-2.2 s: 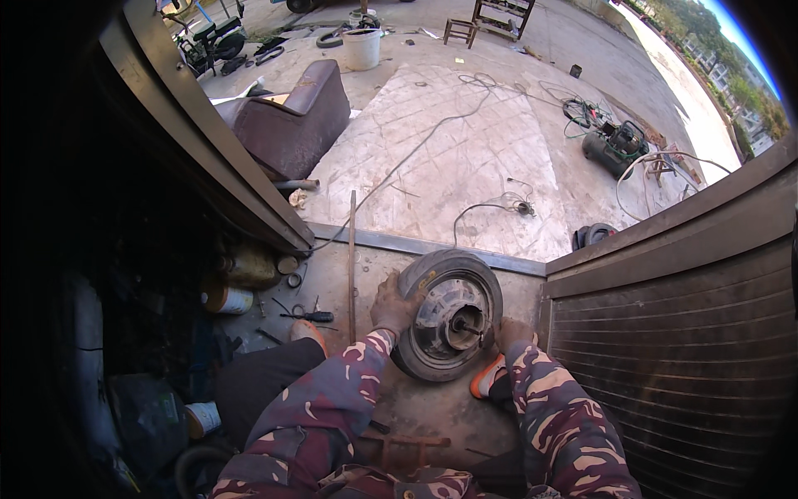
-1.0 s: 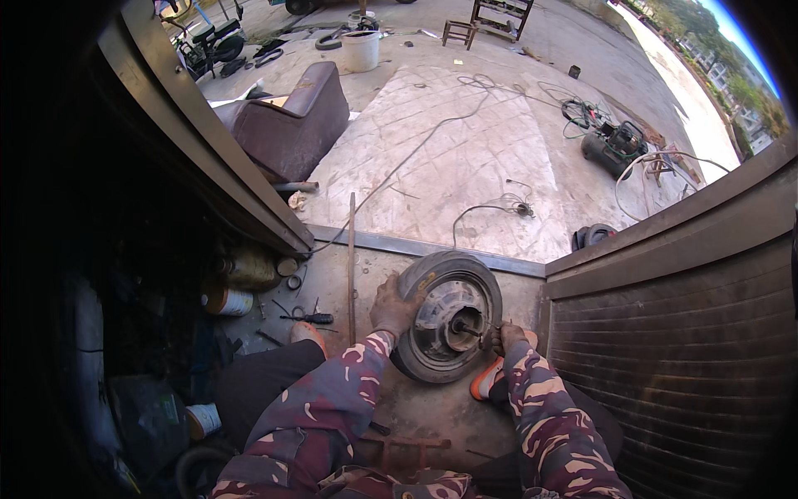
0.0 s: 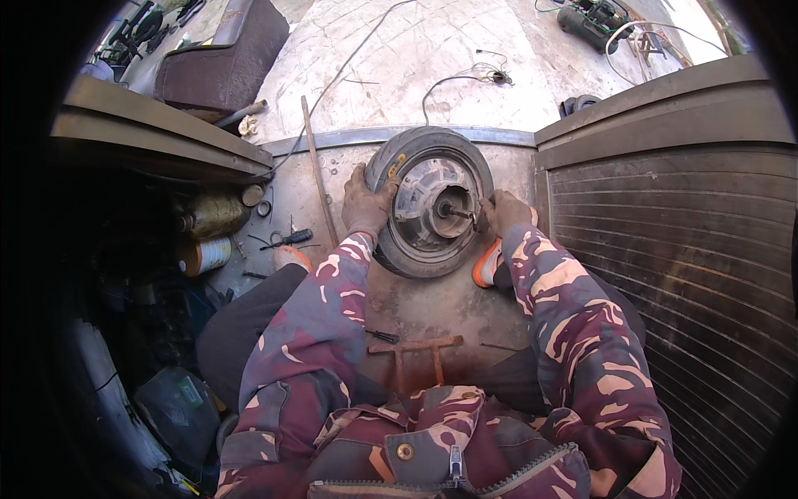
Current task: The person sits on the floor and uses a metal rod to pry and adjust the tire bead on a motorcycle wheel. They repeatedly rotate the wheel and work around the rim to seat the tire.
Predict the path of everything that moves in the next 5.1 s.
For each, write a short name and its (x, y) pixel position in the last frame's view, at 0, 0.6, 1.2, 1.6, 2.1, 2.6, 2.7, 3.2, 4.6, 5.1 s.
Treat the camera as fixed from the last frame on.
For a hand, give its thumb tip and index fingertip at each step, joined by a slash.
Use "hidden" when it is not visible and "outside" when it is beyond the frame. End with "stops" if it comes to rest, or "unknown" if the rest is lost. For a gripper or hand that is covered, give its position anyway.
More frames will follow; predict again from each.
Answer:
right hand: (482, 201)/(495, 204) (492, 196)/(481, 208) (486, 203)/(495, 202) (481, 196)/(479, 207) (482, 199)/(488, 199) (485, 200)/(497, 203) (483, 203)/(496, 204) (482, 196)/(480, 206) (479, 201)/(472, 210) (476, 207)/(486, 203)

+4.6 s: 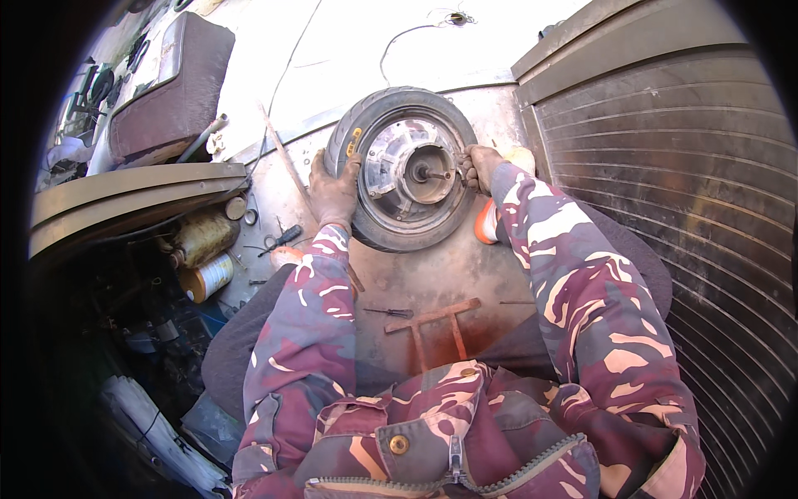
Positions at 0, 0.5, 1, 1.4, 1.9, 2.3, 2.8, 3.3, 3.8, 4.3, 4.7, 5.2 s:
small metal L-shaped hex key: (460, 152) (462, 152) (466, 157) (461, 155) (460, 152) (464, 151) (470, 155) (423, 132) (390, 138) stops
left hand: (357, 156)/(317, 155) (358, 158)/(318, 152) (355, 160)/(317, 156) (354, 160)/(317, 156) (357, 157)/(319, 151) (361, 151)/(320, 149) (364, 154)/(324, 151) (365, 144)/(326, 145) (369, 141)/(329, 143) unknown
right hand: (465, 153)/(460, 164) (461, 161)/(472, 153) (467, 159)/(471, 161) (464, 160)/(479, 153) (463, 152)/(481, 155) (466, 151)/(482, 153) (471, 149)/(484, 155) (424, 128)/(439, 130) (399, 141)/(416, 137) (396, 140)/(411, 134) (401, 138)/(410, 132) (391, 133)/(408, 145)

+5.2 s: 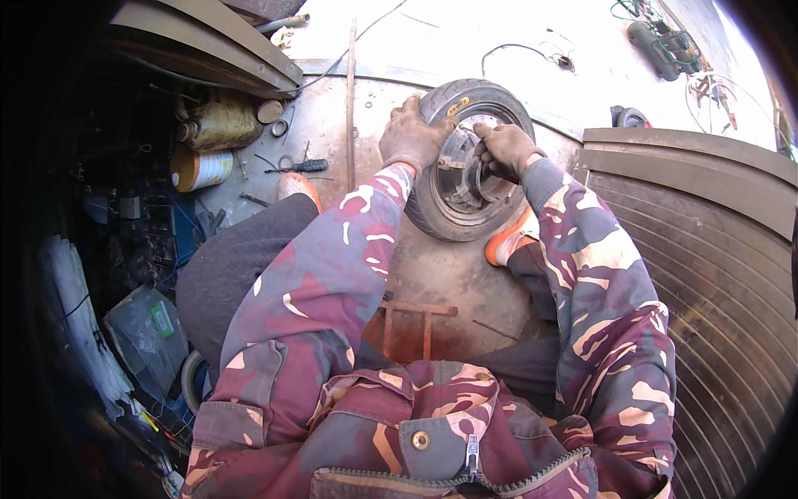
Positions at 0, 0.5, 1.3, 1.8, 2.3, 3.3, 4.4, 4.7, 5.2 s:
right hand: (476, 127)/(481, 145) (487, 119)/(481, 141) (480, 126)/(485, 140) (488, 119)/(482, 138) (481, 134)/(494, 138) (490, 127)/(505, 133) (489, 120)/(486, 136) (480, 134)/(500, 130) (477, 130)/(494, 138)

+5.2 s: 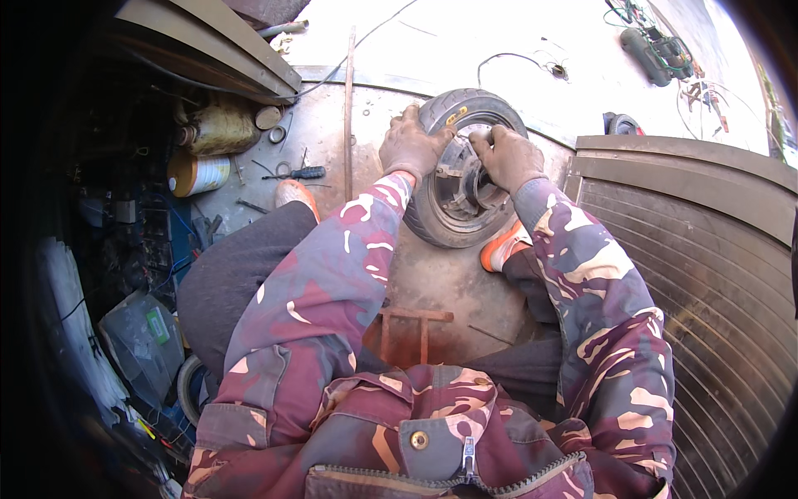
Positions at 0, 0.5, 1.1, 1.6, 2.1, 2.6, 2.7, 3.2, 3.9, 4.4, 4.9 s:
small metal L-shaped hex key: (464, 137) (470, 139) (465, 137) (463, 137) (466, 134) (466, 134) (483, 126) (453, 170) (449, 170) (455, 169) (455, 174)
right hand: (474, 137)/(490, 145) (482, 127)/(478, 145) (471, 134)/(466, 152) (476, 152)/(482, 143) (479, 118)/(484, 137) (479, 127)/(490, 131) (486, 122)/(494, 130) (464, 168)/(476, 171) (458, 170)/(471, 172) (461, 159)/(458, 176) (463, 182)/(478, 168)

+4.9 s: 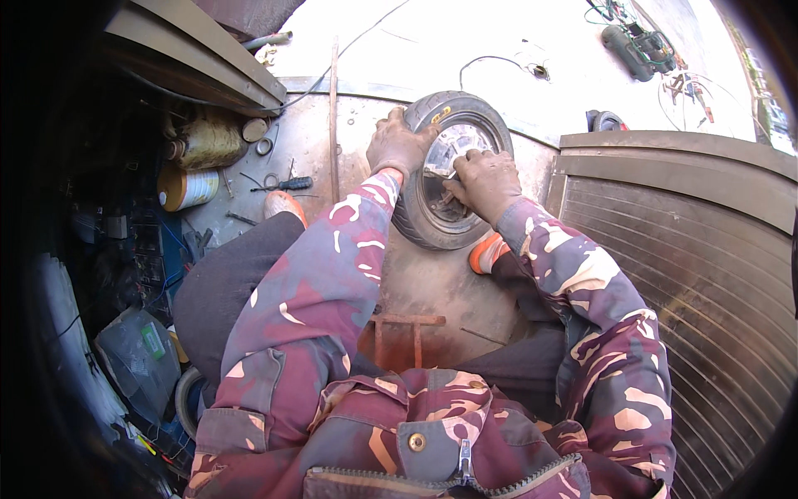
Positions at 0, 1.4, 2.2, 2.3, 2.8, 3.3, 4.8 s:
small metal L-shaped hex key: (440, 177) (434, 179) (440, 190) (441, 203) (446, 211) stops
right hand: (448, 185)/(463, 171) (437, 179)/(440, 188) (442, 186)/(448, 199) (445, 203)/(456, 210) (449, 215)/(461, 219) (459, 217)/(462, 218) (448, 212)/(464, 217)

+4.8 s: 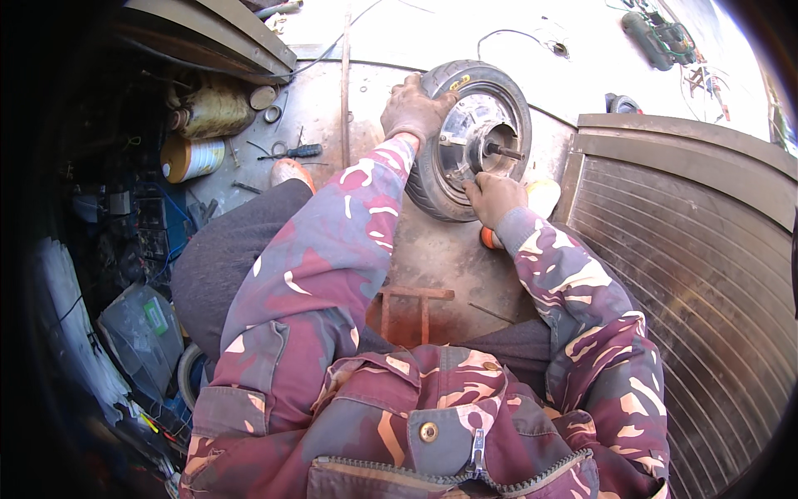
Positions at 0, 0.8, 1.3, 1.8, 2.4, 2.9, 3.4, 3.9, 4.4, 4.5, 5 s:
small metal L-shaped hex key: (464, 181) (457, 183) (452, 179) (461, 183) (461, 175) (456, 172) (462, 171) (457, 165) (457, 175) stops
right hand: (463, 183)/(478, 190) (461, 181)/(452, 191) (452, 186)/(472, 185) (468, 172)/(456, 189) (473, 185)/(480, 177) (476, 178)/(482, 173) (473, 174)/(484, 171) (461, 164)/(474, 184) (459, 176)/(478, 190) stops

